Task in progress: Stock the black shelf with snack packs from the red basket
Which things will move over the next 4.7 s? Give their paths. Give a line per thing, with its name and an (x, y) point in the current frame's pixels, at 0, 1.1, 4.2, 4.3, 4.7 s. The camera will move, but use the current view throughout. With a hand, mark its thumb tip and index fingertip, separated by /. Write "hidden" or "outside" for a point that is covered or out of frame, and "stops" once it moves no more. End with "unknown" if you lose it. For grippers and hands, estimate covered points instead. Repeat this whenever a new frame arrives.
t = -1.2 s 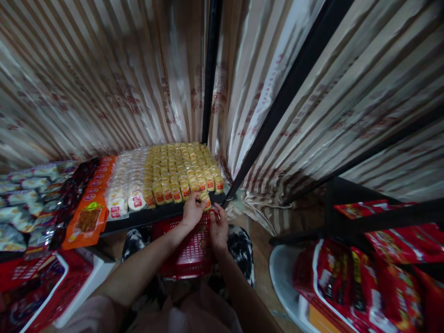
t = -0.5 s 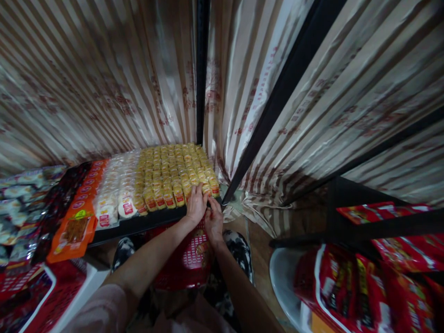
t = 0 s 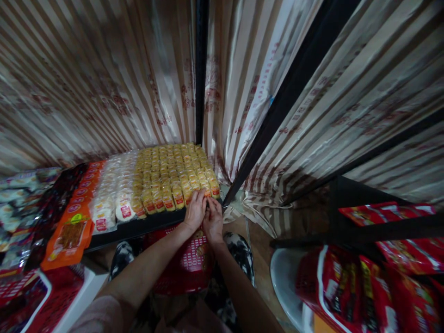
small yellow snack pack: hidden hidden (187, 238) (189, 237) (193, 213)
left hand: (205, 200)/(207, 191) (204, 205)/(209, 192) (190, 238)/(189, 238) (192, 240)/(190, 238) (190, 215)/(189, 209)
right hand: (209, 212)/(207, 198) (212, 209)/(213, 194) (188, 247)/(186, 239) (190, 245)/(188, 237) (204, 222)/(203, 209)

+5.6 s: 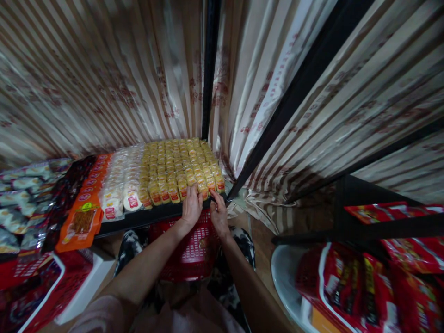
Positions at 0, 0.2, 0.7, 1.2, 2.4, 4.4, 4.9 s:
left hand: (200, 194)/(199, 185) (200, 196)/(202, 191) (198, 202)/(202, 191) (198, 208)/(203, 193) (203, 206)/(205, 193) unknown

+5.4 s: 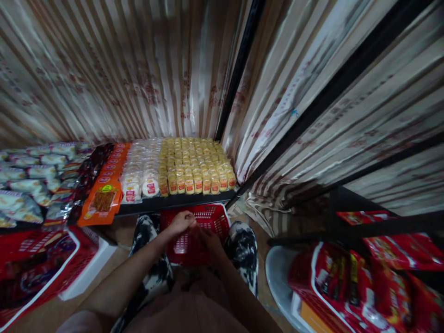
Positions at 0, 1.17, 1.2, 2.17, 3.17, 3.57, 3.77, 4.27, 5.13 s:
small yellow snack pack: (193, 223) (174, 200) (174, 199) (181, 189) (183, 191) (181, 192) (188, 194) (224, 190) (183, 191)
left hand: (193, 219)/(195, 219) (173, 200)/(171, 193) (172, 200)/(170, 192) (180, 191)/(179, 185) (182, 193)/(179, 189) (180, 193)/(178, 189) (187, 195)/(185, 188) (221, 194)/(224, 186) (180, 190)/(179, 182)
right hand: (198, 229)/(198, 232) (176, 205)/(181, 204) (175, 204)/(180, 203) unknown

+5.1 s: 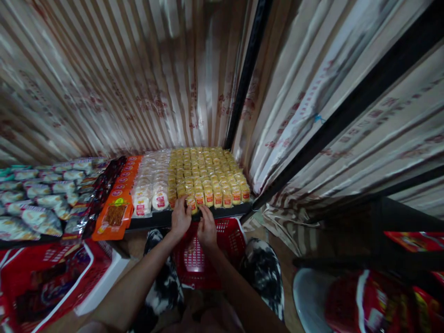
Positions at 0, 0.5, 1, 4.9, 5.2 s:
left hand: (188, 205)/(187, 196) (190, 205)/(187, 195) (191, 204)/(188, 195) (201, 237)/(202, 236) (195, 236)/(197, 230)
right hand: (203, 221)/(200, 205) (204, 216)/(201, 200) (204, 215)/(201, 199) (205, 237)/(202, 240) (201, 239)/(201, 235)

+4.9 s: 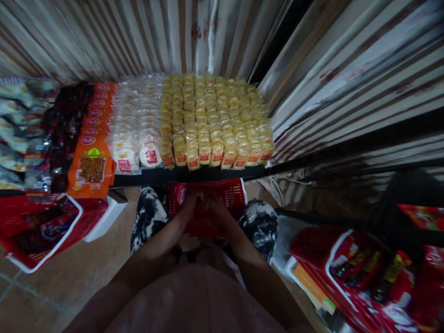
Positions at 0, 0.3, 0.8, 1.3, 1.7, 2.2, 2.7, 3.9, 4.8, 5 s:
small yellow snack pack: hidden (201, 199) (203, 199) (209, 189) (207, 165) (205, 163) stops
left hand: (200, 195)/(202, 194) (195, 197)/(198, 190) (198, 204)/(196, 196) (205, 201)/(201, 193) (199, 185)/(204, 176) (193, 176)/(195, 168) (190, 171)/(193, 164) unknown
right hand: (204, 195)/(201, 196) (202, 201)/(201, 195) (207, 203)/(211, 188) (215, 194)/(217, 181) (210, 169)/(210, 155) (209, 168)/(214, 155) (208, 168)/(209, 161) unknown

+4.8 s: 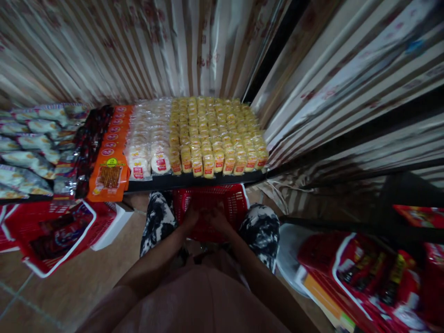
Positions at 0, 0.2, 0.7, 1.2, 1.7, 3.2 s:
small yellow snack pack: hidden hidden (208, 204) (190, 184) (186, 169) (188, 167)
left hand: (202, 209)/(205, 204) (202, 210)/(205, 207) (200, 208)/(201, 207) (190, 192)/(187, 184) (186, 175)/(183, 171) (188, 168)/(185, 160)
right hand: (206, 212)/(207, 210) (210, 215)/(210, 208) (210, 205)/(211, 198) (193, 188)/(188, 176) (204, 181)/(200, 169) (206, 179)/(208, 164)

